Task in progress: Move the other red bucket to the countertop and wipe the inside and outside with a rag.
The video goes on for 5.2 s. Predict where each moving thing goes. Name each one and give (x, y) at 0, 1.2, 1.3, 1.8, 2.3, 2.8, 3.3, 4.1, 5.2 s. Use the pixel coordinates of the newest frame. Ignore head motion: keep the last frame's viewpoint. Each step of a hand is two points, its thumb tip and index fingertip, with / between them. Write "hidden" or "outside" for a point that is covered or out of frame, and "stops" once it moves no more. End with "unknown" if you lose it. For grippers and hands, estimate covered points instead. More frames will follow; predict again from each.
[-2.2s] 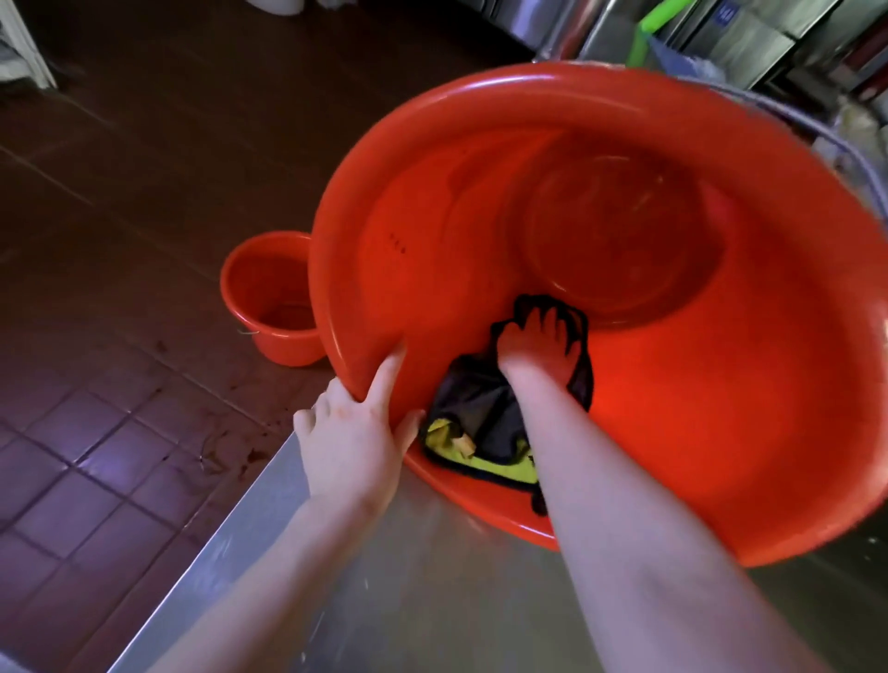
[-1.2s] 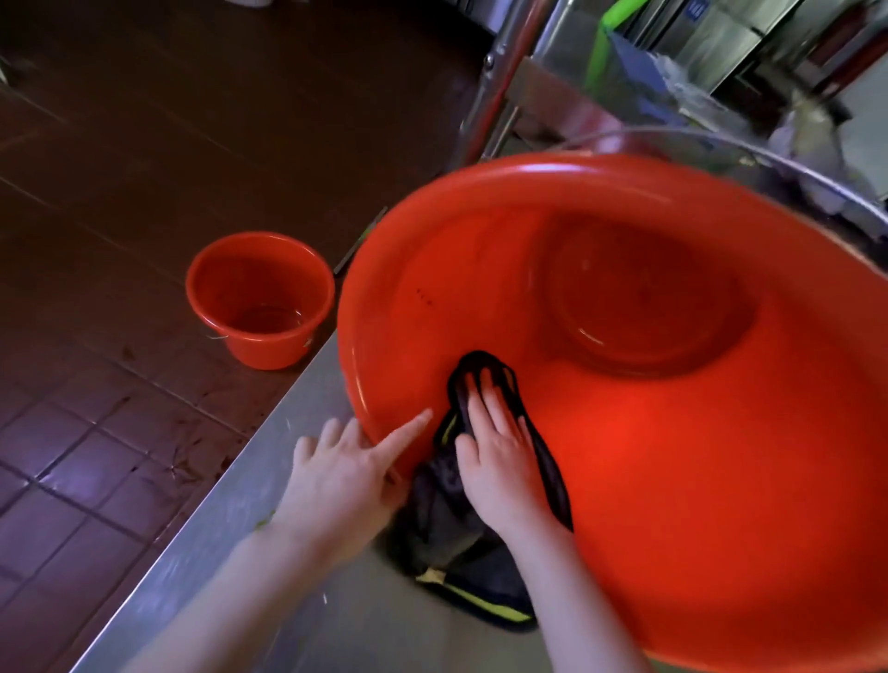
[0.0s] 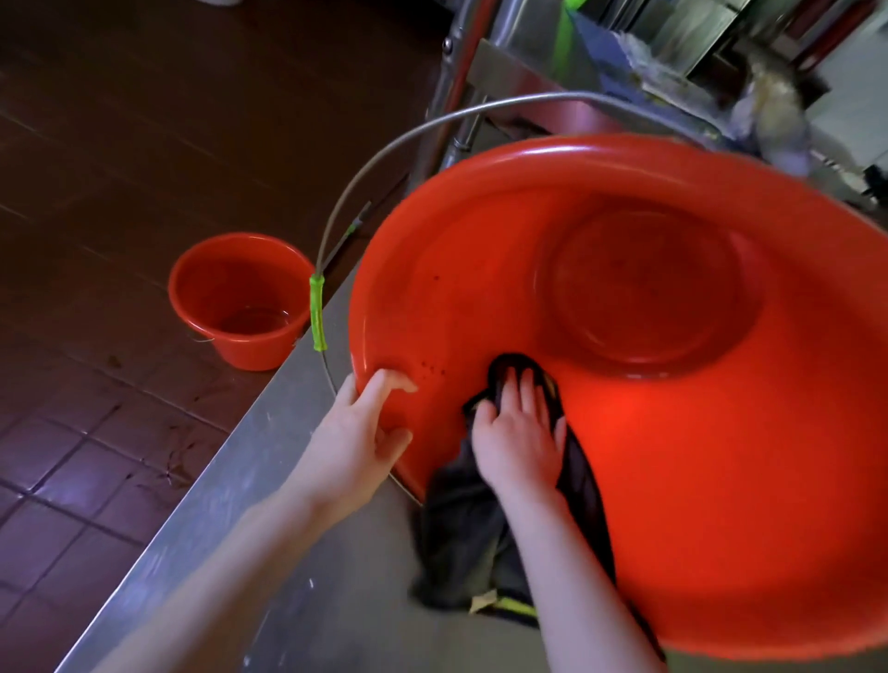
large red plastic bucket: (638, 389) (603, 371) (603, 379) (620, 375) (594, 388) (569, 315) (574, 326) (625, 366) (592, 347)
dark gray and yellow rag: (499, 506) (466, 488) (464, 486) (489, 456) (452, 532) (463, 423) (476, 405) (538, 452) (478, 413)
left hand: (402, 430)/(413, 390) (413, 514)/(422, 419) (400, 525)/(431, 438) (360, 374)/(379, 336) (385, 448)/(389, 412) (378, 455)/(372, 419) (374, 469)/(392, 411) (417, 427)/(409, 350) (398, 452)/(398, 379)
right hand: (489, 403)/(516, 367) (424, 416)/(440, 356) (430, 415)/(442, 357) (478, 371)/(496, 332) (422, 471)/(436, 404) (450, 354)/(466, 318) (462, 325)/(478, 296) (513, 371)/(524, 335) (471, 333)/(488, 304)

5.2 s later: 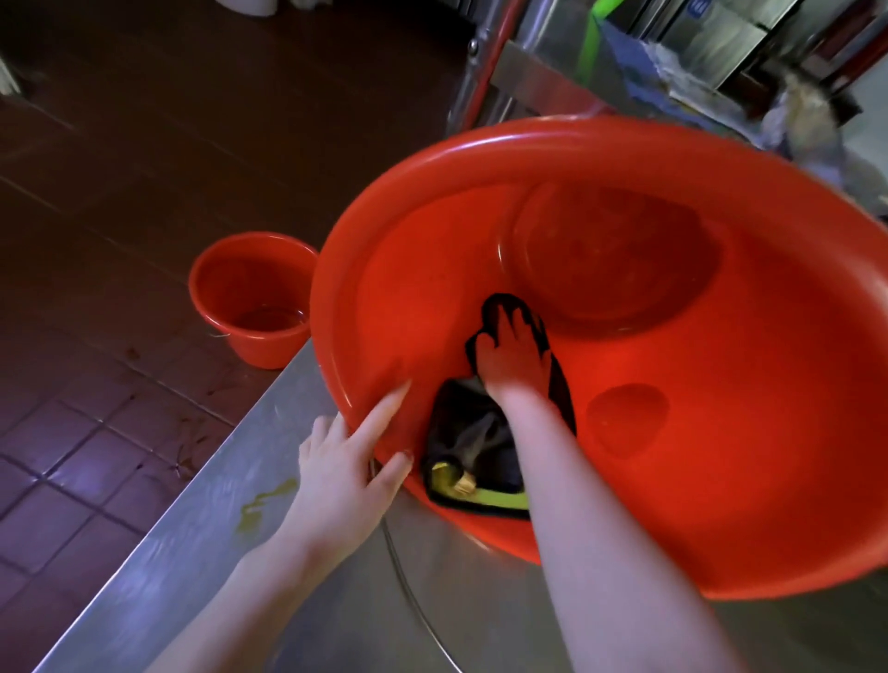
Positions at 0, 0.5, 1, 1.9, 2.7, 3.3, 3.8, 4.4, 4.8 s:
large red plastic bucket: (610, 354) (626, 377) (607, 371) (683, 317) (655, 266) (686, 286) (748, 233) (804, 243) (803, 229)
dark gray and yellow rag: (488, 419) (490, 460) (496, 438) (439, 415) (457, 304) (516, 391) (702, 293) (555, 321) (549, 295)
left hand: (405, 452)/(408, 377) (369, 352)/(392, 289) (383, 420)/(387, 355) (364, 337)/(395, 288) (340, 320)/(390, 180) (403, 225)/(425, 69) (505, 81)/outside (545, 62)/outside (530, 87)/outside
right hand: (485, 337)/(504, 309) (491, 376)/(520, 348) (476, 356)/(496, 321) (438, 308)/(456, 268) (368, 236)/(407, 167) (465, 396)/(436, 333) (787, 196)/(783, 155) (500, 364)/(465, 330) (536, 277)/(528, 205)

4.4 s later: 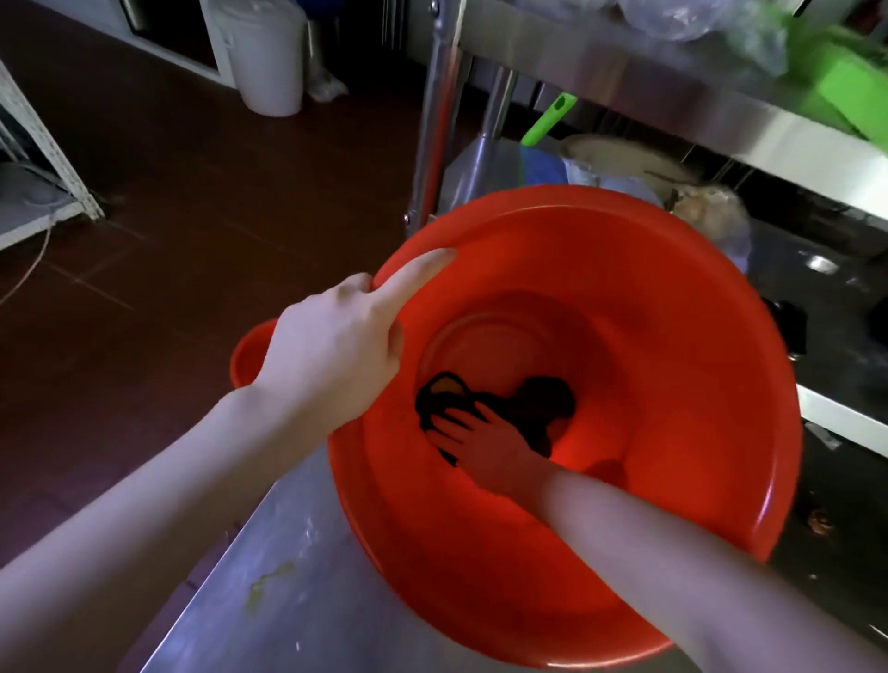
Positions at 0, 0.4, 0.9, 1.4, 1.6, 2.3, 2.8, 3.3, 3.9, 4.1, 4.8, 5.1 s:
large red plastic bucket: (566, 423) (568, 412) (560, 424) (581, 423) (580, 426) (565, 411) (563, 408) (583, 423) (616, 465) (624, 466) (574, 450) (575, 448)
dark gray and yellow rag: (499, 412) (491, 392) (477, 440) (460, 371) (493, 384) (483, 433) (459, 378) (484, 443) (578, 406) (530, 435) (550, 411) (479, 420)
left hand: (396, 312)/(441, 231) (390, 325)/(440, 244) (391, 328)/(439, 248) (399, 334)/(445, 255) (400, 336)/(447, 254) (383, 337)/(429, 248) (385, 322)/(423, 238) (392, 351)/(428, 268) (412, 407)/(432, 329) (424, 403)/(448, 328) (419, 361)/(459, 288) (421, 368)/(462, 291)
right hand: (454, 453)/(426, 425) (480, 377)/(469, 319) (512, 465)/(490, 431) (474, 375)/(463, 317) (534, 388)/(544, 334) (487, 461)/(447, 460) (460, 365)/(458, 309) (475, 459)/(452, 454) (598, 408)/(583, 363) (541, 469)/(519, 440) (572, 419)/(565, 402) (485, 448)/(479, 441)

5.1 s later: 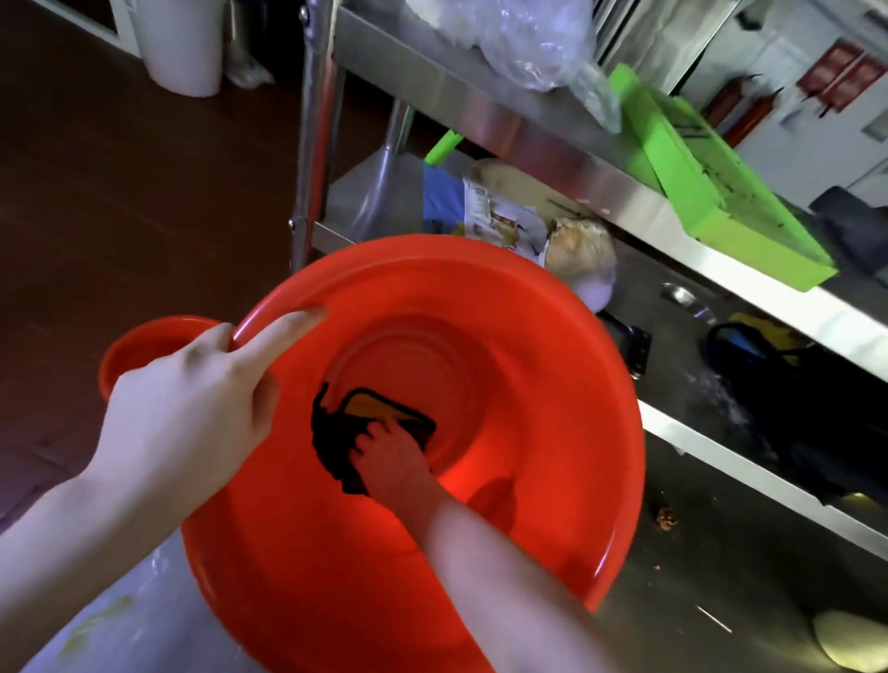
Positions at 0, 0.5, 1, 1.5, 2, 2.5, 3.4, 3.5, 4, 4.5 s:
large red plastic bucket: (416, 465) (423, 474) (419, 451) (364, 457) (379, 556) (343, 520) (238, 549) (232, 558) (210, 547) (205, 531)
dark gray and yellow rag: (361, 434) (428, 419) (366, 483) (544, 488) (639, 523) (728, 621) (173, 474) (146, 478) (400, 494) (353, 506)
left hand: (264, 383)/(309, 306) (266, 397)/(313, 317) (228, 423)/(267, 322) (209, 439)/(195, 339) (342, 647)/(348, 513) (378, 557)/(360, 458) (68, 374)/(122, 408) (47, 371)/(116, 405) (40, 380)/(83, 313) (23, 368)/(74, 306)
right hand: (363, 464)/(360, 456) (455, 415)/(452, 394) (401, 480)/(398, 439) (620, 491)/(630, 409) (725, 520)/(732, 443) (836, 607)/(851, 546) (64, 501)/(155, 378) outside/(112, 369) (407, 436)/(416, 423) (335, 469)/(369, 436)

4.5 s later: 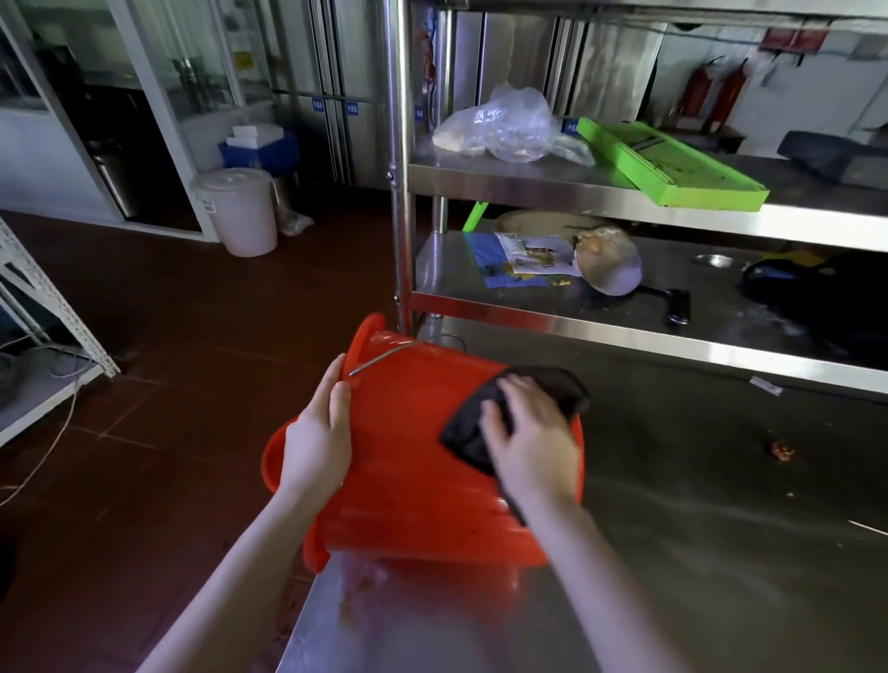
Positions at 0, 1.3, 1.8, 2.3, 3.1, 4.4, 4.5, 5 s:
large red plastic bucket: (437, 451) (438, 437) (434, 442) (443, 445) (465, 468) (486, 499) (490, 501) (504, 494)
dark gray and yellow rag: (511, 430) (461, 405) (516, 421) (390, 404) (455, 424) (578, 471) (533, 458) (586, 468)
left hand: (338, 379)/(342, 350) (354, 389)/(327, 353) (333, 412)/(325, 388) (319, 406)/(294, 351) (345, 458)/(313, 405) (391, 411)/(380, 343) (394, 422)/(382, 355) (392, 448)/(385, 384)
right hand: (494, 406)/(504, 389) (428, 392)/(436, 371) (512, 377)/(516, 367) (334, 401)/(336, 380) (451, 377)/(454, 362) (583, 416)/(577, 429) (517, 407)/(516, 408) (604, 409)/(589, 422)

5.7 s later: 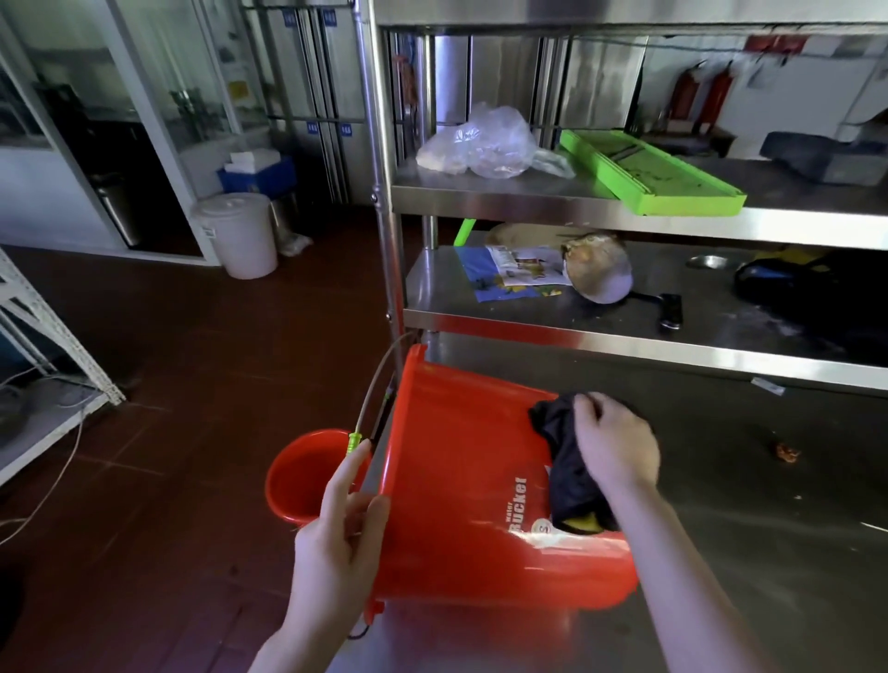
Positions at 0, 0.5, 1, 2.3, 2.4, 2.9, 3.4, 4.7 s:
large red plastic bucket: (493, 486) (504, 509) (502, 510) (499, 495) (500, 496) (508, 515) (500, 520) (494, 529)
dark gray and yellow rag: (576, 461) (452, 472) (577, 469) (569, 454) (495, 449) (540, 489) (458, 486) (457, 482)
left hand: (385, 508)/(371, 442) (386, 407)/(371, 342) (409, 439)/(397, 367) (395, 538)/(380, 462) (391, 551)/(378, 469) (429, 394)/(407, 352) (384, 465)/(387, 414) (380, 413)/(381, 382)
right hand: (583, 398)/(576, 411) (413, 441)/(426, 410) (567, 415)/(573, 418) (549, 394)/(555, 404) (470, 395)/(476, 397) (527, 445)/(528, 424) (419, 454)/(413, 421) (400, 451)/(395, 420)

